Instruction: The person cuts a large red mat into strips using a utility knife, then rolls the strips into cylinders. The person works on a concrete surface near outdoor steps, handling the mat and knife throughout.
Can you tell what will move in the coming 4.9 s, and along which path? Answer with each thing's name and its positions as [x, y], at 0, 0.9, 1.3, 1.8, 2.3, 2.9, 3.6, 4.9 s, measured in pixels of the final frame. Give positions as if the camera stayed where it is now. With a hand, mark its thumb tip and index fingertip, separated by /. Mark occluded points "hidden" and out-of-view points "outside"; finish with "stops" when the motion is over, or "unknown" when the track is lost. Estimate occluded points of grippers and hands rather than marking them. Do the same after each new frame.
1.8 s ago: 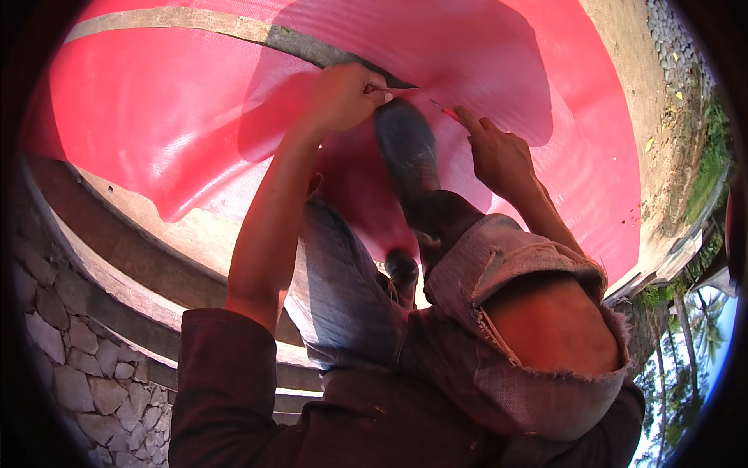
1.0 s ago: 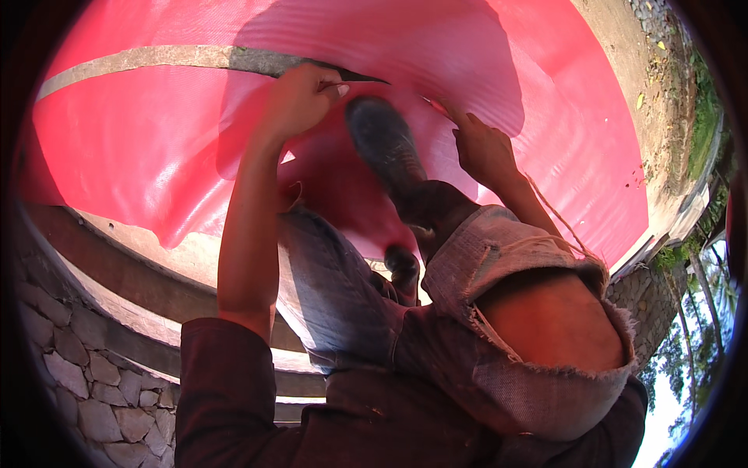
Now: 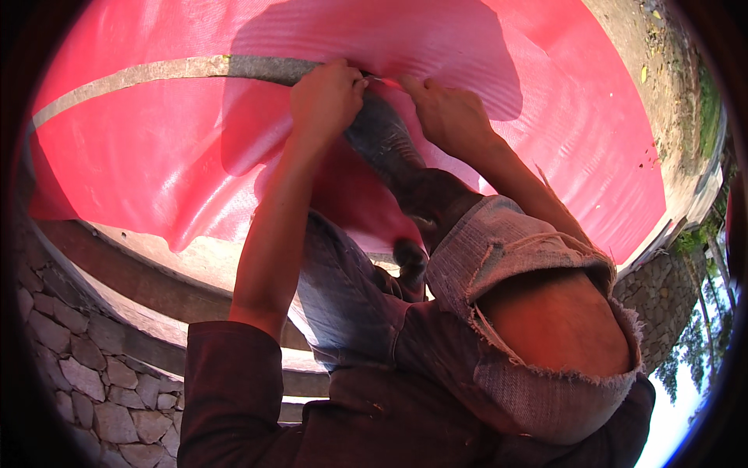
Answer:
red utility knife: [395, 83] [408, 88] [440, 87] [405, 85] [397, 84] [406, 88] [398, 83] [428, 98]
left hand: [363, 82]/[356, 82] [363, 83]/[359, 88] [360, 76]/[356, 82] [368, 65]/[363, 78] [368, 64]/[363, 75] [369, 61]/[363, 72] stops
right hand: [422, 103]/[409, 84] [443, 103]/[422, 85] [461, 104]/[445, 84] [438, 101]/[417, 81] [431, 103]/[417, 81] [436, 109]/[422, 85] [433, 102]/[416, 78] [439, 119]/[434, 99]

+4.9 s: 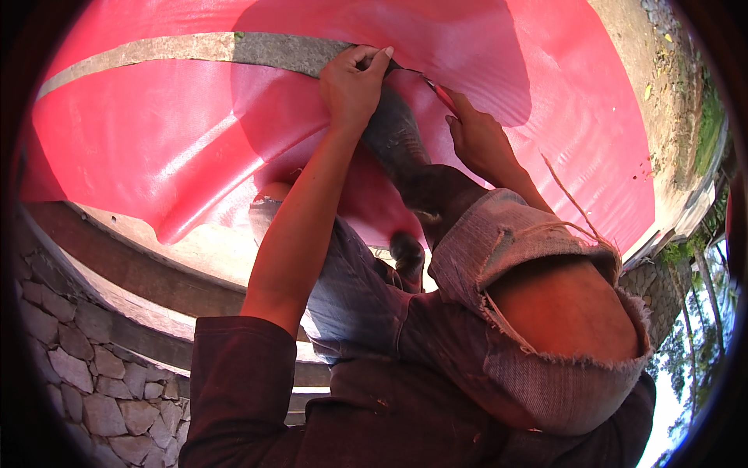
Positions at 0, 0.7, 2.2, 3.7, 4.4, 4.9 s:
large red mat: [421, 56] [428, 59] [438, 107] [465, 136] stops
red utility knife: [443, 96] [436, 106] [479, 104] [518, 132] [562, 175] [579, 194]
left hand: [387, 50]/[379, 58] [378, 45]/[377, 56] [408, 43]/[401, 66] [487, 65]/[482, 62] [515, 40]/[513, 46] [535, 39]/[527, 39]
right hand: [452, 118]/[448, 97] [440, 98]/[426, 106] [496, 123]/[498, 120] [529, 145]/[528, 135] [562, 184]/[565, 182] [580, 207]/[582, 202]

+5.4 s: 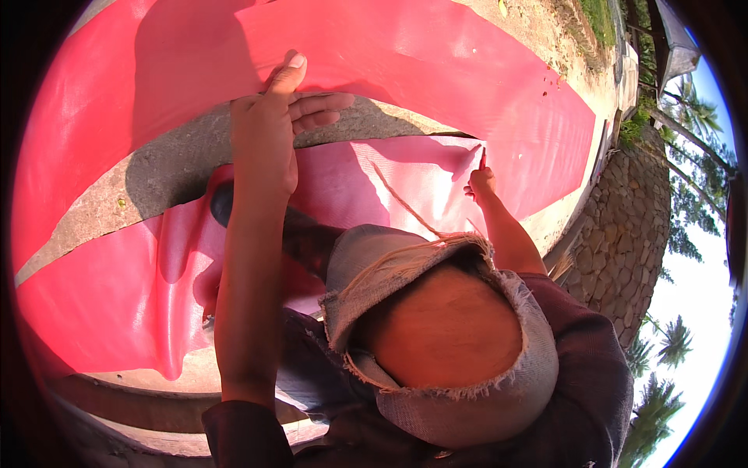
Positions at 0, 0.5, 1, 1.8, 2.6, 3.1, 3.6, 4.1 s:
large red mat: [351, 164] [344, 167] [380, 91] [375, 123] [402, 106] [391, 135] [382, 117] [380, 128]
red utility knife: [483, 161] [483, 151] [462, 145] [485, 213] [489, 205] [490, 208] [495, 163] [494, 153]
left hand: [302, 54]/[308, 61] [297, 31]/[299, 30] [236, 74]/[240, 81] [220, 278]/[218, 281] [409, 118]/[401, 120] [411, 112]/[405, 120] [461, 120]/[445, 123] [460, 124]/[455, 126]
right hand: [481, 172]/[478, 174] [480, 146]/[479, 160] [452, 144]/[458, 152] [472, 206]/[486, 201] [484, 210]/[491, 207] [489, 215]/[490, 211] [500, 171]/[499, 163] [498, 157]/[495, 146]

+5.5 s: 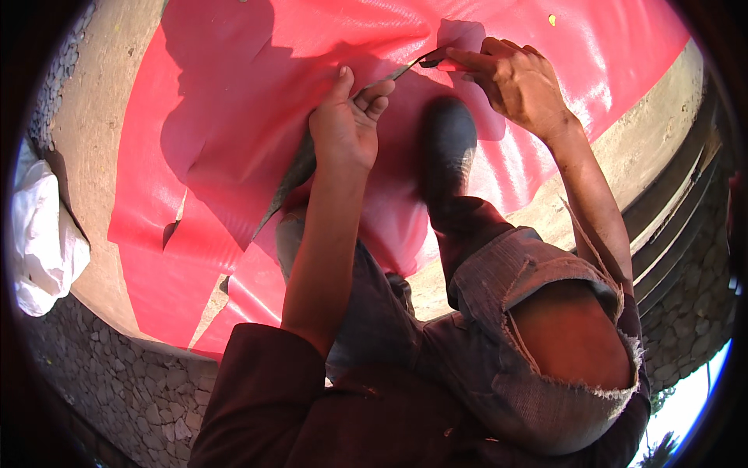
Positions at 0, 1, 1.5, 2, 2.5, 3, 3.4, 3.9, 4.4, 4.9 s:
large red mat: [392, 123] [501, 33] [513, 32] [520, 21] [499, 12] outside [498, 2] hidden hidden hidden
red utility knife: [450, 64] [560, 2] outside outside outside [581, 15] [589, 90] [573, 96] [575, 94] [585, 107]
left hand: [345, 69]/[350, 71] [282, 37]/[288, 31] [284, 47]/[288, 54] [295, 60]/[307, 66] [298, 62]/[314, 68] [340, 63]/[352, 54] [511, 16]/[485, 1] [506, 12]/[483, 9] outside outside
right hand: [473, 72]/[460, 52] [561, 13]/outside [581, 5]/outside [581, 5]/outside outside [593, 28]/[590, 13] [584, 93]/[590, 98] [568, 99]/[580, 100] [572, 96]/[581, 96] [583, 107]/[575, 103]

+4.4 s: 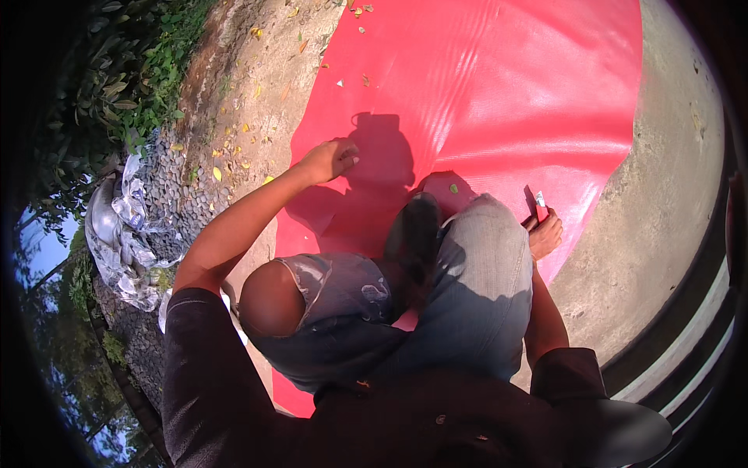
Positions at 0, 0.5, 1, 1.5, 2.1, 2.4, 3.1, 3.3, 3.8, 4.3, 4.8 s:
large red mat: [450, 140] [450, 140] [425, 160] [423, 167] [404, 170] [400, 172] [396, 174] [394, 174] [392, 176] [406, 170] [422, 166]
red utility knife: [541, 209] [555, 216] [550, 211] [487, 194] [444, 174] [442, 173] [438, 172] [438, 175] [437, 177] [470, 179] [477, 141]
left hand: [356, 163]/[355, 155] [430, 149]/[449, 146] [435, 153]/[441, 157] [425, 160]/[442, 159] [432, 150]/[436, 151] [432, 150]/[440, 151] [437, 152]/[444, 149] [436, 152]/[445, 150] [437, 150]/[444, 149] [438, 157]/[451, 149] [437, 149]/[431, 136]
right hand: [538, 215]/[549, 207] [549, 221]/[547, 217] [547, 223]/[548, 209] [494, 209]/[496, 205] [442, 188]/[445, 189] [439, 184]/[442, 186] [433, 182]/[440, 184] [433, 187]/[440, 188] [431, 189]/[438, 191] [458, 192]/[466, 190] [458, 138]/[460, 161]

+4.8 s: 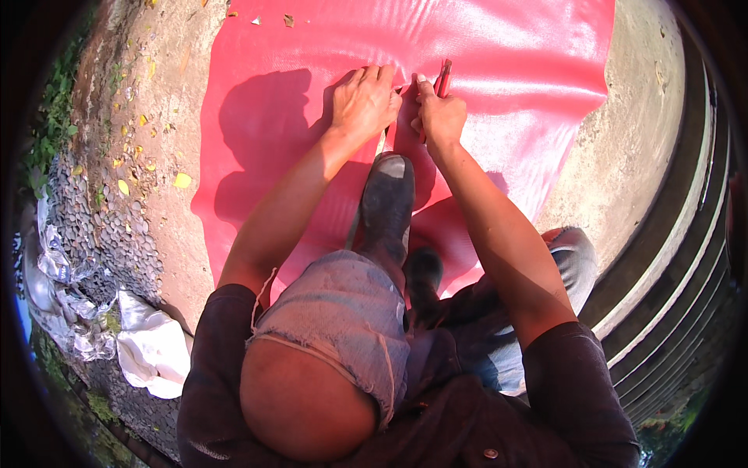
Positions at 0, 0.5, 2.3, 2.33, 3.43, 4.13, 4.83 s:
large red mat: [406, 117] [403, 119] [408, 115] [409, 115] [422, 74] [414, 112] [414, 115]
red utility knife: [443, 82] [440, 79] [434, 74] [435, 74] [452, 83] [434, 53] [451, 62]
left hand: [392, 94]/[384, 78] [396, 94]/[387, 88] [401, 89]/[396, 69] [401, 90]/[396, 68] [391, 95]/[393, 63] [412, 70]/[406, 44] [393, 64]/[394, 44]
right hand: [420, 78]/[421, 106] [420, 73]/[413, 93] [413, 89]/[432, 83] [413, 90]/[432, 83] [425, 98]/[446, 88] [422, 74]/[440, 73] [428, 76]/[447, 79]

